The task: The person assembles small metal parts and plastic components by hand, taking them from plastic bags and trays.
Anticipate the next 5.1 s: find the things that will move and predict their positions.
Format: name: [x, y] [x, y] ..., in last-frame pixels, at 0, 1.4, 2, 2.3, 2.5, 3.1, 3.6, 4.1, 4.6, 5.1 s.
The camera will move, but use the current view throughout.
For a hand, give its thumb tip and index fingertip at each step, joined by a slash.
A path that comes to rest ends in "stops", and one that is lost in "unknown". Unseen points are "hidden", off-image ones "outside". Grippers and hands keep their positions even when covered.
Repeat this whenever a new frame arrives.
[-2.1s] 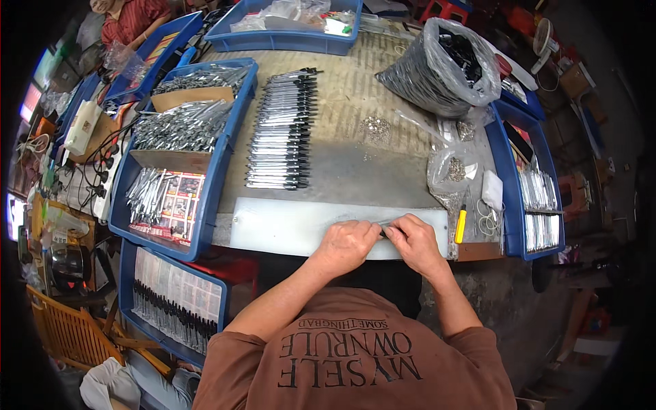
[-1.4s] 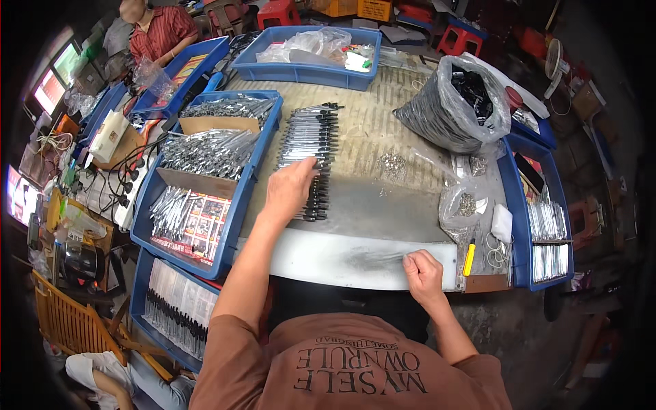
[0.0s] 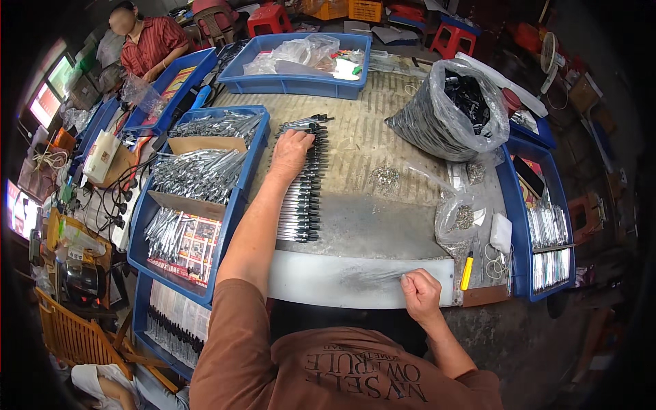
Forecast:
slim silver pen barrel: hidden hidden [219, 245] [315, 276] [352, 290] [369, 294] [376, 298] [370, 293] [359, 288] [359, 286]
left hand: [309, 145]/[313, 137] [210, 246]/[205, 242] [218, 229]/[216, 210] [316, 266]/[315, 254] [357, 280]/[353, 273] [375, 288]/[374, 287] [380, 294]/[376, 293] [368, 283]/[366, 282] [358, 275]/[356, 276] [359, 273]/[356, 276]
right hand: [404, 276]/[406, 279] [410, 270]/[412, 273] [409, 271]/[411, 273] [379, 288]/[381, 284] [361, 303]/[365, 297] [374, 310]/[375, 307] [378, 314]/[378, 310] [407, 300]/[407, 294] [498, 257]/[498, 254] [533, 197]/[532, 195]

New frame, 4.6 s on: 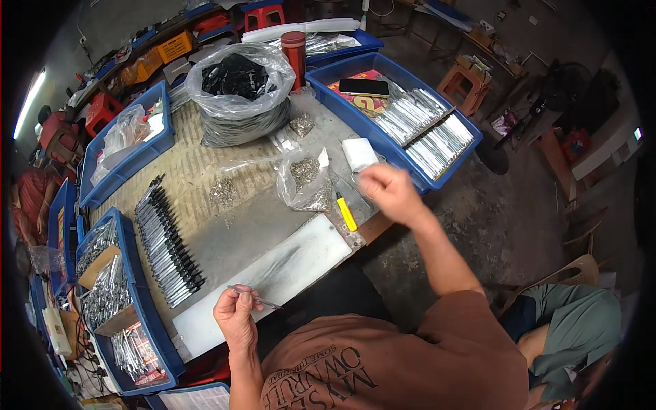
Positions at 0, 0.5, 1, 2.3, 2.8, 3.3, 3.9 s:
slim silver pen barrel: [256, 298] [257, 297] [261, 295] [261, 298] [280, 276] [280, 278] [275, 284]
slim silver pen barrel: hidden hidden hidden [386, 92] [322, 213] [286, 269] [284, 282]
left hand: [245, 289]/[247, 291] [247, 287]/[249, 291] [253, 287]/[253, 290] [252, 290]/[255, 293] [276, 265]/[279, 267] [277, 269]/[282, 265] [274, 276]/[279, 274]
right hand: [363, 182]/[363, 178] [380, 101]/[379, 100] [372, 109]/[373, 109] [384, 96]/[387, 98] [322, 215]/[323, 214] [290, 278]/[294, 272] [290, 286]/[291, 285]

